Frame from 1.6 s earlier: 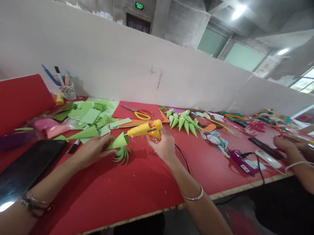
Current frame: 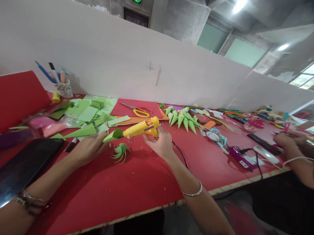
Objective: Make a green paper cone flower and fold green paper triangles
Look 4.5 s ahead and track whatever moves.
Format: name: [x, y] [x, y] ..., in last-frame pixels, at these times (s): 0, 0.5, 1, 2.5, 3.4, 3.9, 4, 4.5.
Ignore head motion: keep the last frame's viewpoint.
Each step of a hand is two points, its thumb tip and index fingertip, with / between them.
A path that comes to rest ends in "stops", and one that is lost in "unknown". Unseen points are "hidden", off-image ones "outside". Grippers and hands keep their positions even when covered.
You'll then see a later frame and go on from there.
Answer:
left hand: [108, 141]/[107, 140] [108, 142]/[107, 139] [105, 141]/[104, 138] [105, 141]/[104, 139] [105, 140]/[102, 137] [105, 141]/[104, 138] [105, 141]/[104, 138] [101, 139]/[100, 137]

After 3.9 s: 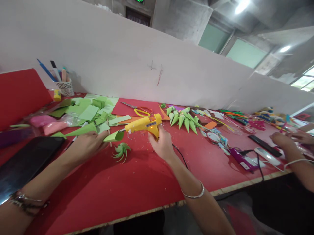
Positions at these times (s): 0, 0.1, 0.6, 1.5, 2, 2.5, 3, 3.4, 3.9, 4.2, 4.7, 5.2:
green paper cone: [116, 136] [116, 136] [114, 133] [116, 137] [112, 133] [113, 132] [105, 129] [103, 126] [103, 125] [106, 125] [110, 127] [112, 129]
spiral of folded green paper triangles: [122, 151] [122, 151] [122, 151] [122, 151] [122, 151] [122, 151] [122, 151] [122, 151] [122, 156] [126, 152] [132, 152] [132, 151]
left hand: [106, 141]/[105, 137] [105, 140]/[105, 137] [102, 138]/[100, 136] [104, 140]/[103, 140] [104, 138]/[101, 134] [109, 140]/[104, 139] [111, 137]/[106, 141] [108, 133]/[104, 137] [106, 132]/[104, 135] [108, 133]/[105, 137] [111, 134]/[107, 139] [111, 136]/[108, 141]
right hand: [150, 133]/[151, 127] [150, 133]/[151, 128] [151, 135]/[152, 129] [151, 134]/[152, 128] [156, 131]/[158, 125] [155, 134]/[155, 131] [169, 125]/[174, 117] [130, 159]/[122, 140] [125, 163]/[115, 156] [132, 166]/[123, 156] [126, 157]/[124, 154] [128, 155]/[126, 152]

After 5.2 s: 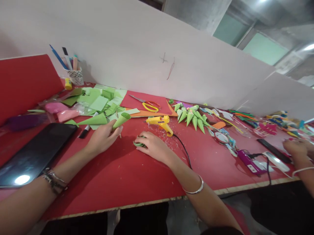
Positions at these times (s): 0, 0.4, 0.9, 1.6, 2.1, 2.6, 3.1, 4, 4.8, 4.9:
green paper cone: [122, 120] [123, 121] [122, 120] [123, 122] [129, 127] [124, 122] stops
spiral of folded green paper triangles: [140, 144] [140, 142] [140, 142] [145, 134] [153, 129] [139, 139] [139, 144] stops
left hand: [121, 127]/[118, 131] [121, 128]/[117, 133] [120, 127]/[117, 133] [123, 129]/[119, 134] [128, 134]/[124, 138] [125, 129]/[121, 136] stops
right hand: [136, 147]/[134, 144] [136, 146]/[133, 137] [139, 144]/[139, 142] [144, 135]/[142, 133] [152, 129]/[155, 120] [133, 151]/[130, 138] [137, 143]/[132, 143] [137, 147]/[136, 141] [139, 143]/[132, 138] [141, 142]/[133, 139]

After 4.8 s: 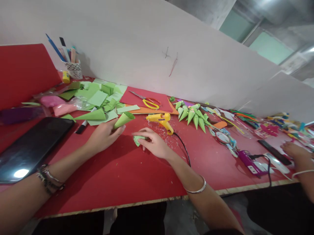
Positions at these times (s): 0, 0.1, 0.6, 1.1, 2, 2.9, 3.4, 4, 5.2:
green paper cone: [124, 119] [124, 119] [125, 119] [127, 122] [126, 121] [129, 123] [129, 122] [133, 128] [133, 134]
spiral of folded green paper triangles: [139, 140] [139, 140] [137, 138] [140, 137] [137, 139] [137, 143] [139, 140] [153, 129] [149, 134]
left hand: [124, 127]/[119, 133] [125, 127]/[119, 132] [130, 129]/[123, 136] [138, 136]/[133, 138] [135, 135]/[131, 138] [135, 136]/[132, 141] [135, 134]/[131, 143] [132, 137]/[131, 135] [129, 141]/[126, 140]
right hand: [138, 140]/[131, 135] [140, 139]/[132, 136] [136, 137]/[136, 133] [134, 141]/[132, 136] [133, 150]/[129, 133] [134, 147]/[130, 144] [136, 145]/[134, 142] [149, 131]/[149, 128] [144, 135]/[142, 133]

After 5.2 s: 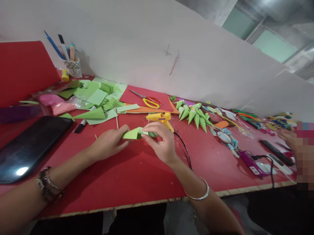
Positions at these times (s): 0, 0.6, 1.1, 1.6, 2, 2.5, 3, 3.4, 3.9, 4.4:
green paper cone: [133, 134] [127, 139] [127, 141] [127, 141] [127, 141] [127, 141] stops
spiral of folded green paper triangles: [149, 134] [140, 138] [139, 139] [139, 138] [139, 139] [140, 141] [137, 142] stops
left hand: [129, 140]/[125, 140] [134, 144]/[131, 142] [132, 145]/[132, 142] [131, 146]/[131, 143] [136, 146]/[132, 142] [134, 148]/[132, 144] [131, 148]/[131, 145] [132, 148]/[131, 145] [134, 148]/[134, 143] [135, 149]/[134, 143]
right hand: [143, 135]/[141, 133] [139, 143]/[135, 141] [137, 145]/[132, 136] [140, 141]/[137, 140] [140, 141]/[134, 138] [141, 143]/[133, 140] [137, 145]/[140, 146] [137, 145]/[139, 148] [133, 154]/[133, 139] [132, 153]/[133, 141]

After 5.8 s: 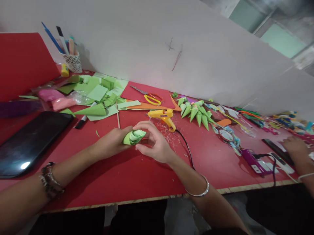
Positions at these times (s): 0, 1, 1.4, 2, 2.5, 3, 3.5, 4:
green paper cone: [128, 138] [127, 138] [130, 146] [135, 140] [137, 137] [145, 130] [141, 134] [142, 137]
spiral of folded green paper triangles: [138, 136] [136, 136] [132, 144] [137, 137] [138, 135] [132, 126] [132, 129] [134, 133]
left hand: [137, 144]/[137, 139] [136, 144]/[137, 138] [136, 145]/[137, 138] [137, 145]/[137, 140] [138, 141]/[141, 136] [121, 122]/[126, 118] [128, 126]/[129, 123] [130, 131]/[132, 128]
right hand: [136, 147]/[134, 130] [131, 148]/[131, 124] [125, 158]/[123, 133] [128, 146]/[130, 134] [132, 143]/[132, 128] [139, 135]/[139, 126] [137, 137]/[135, 132] [136, 141]/[138, 140]

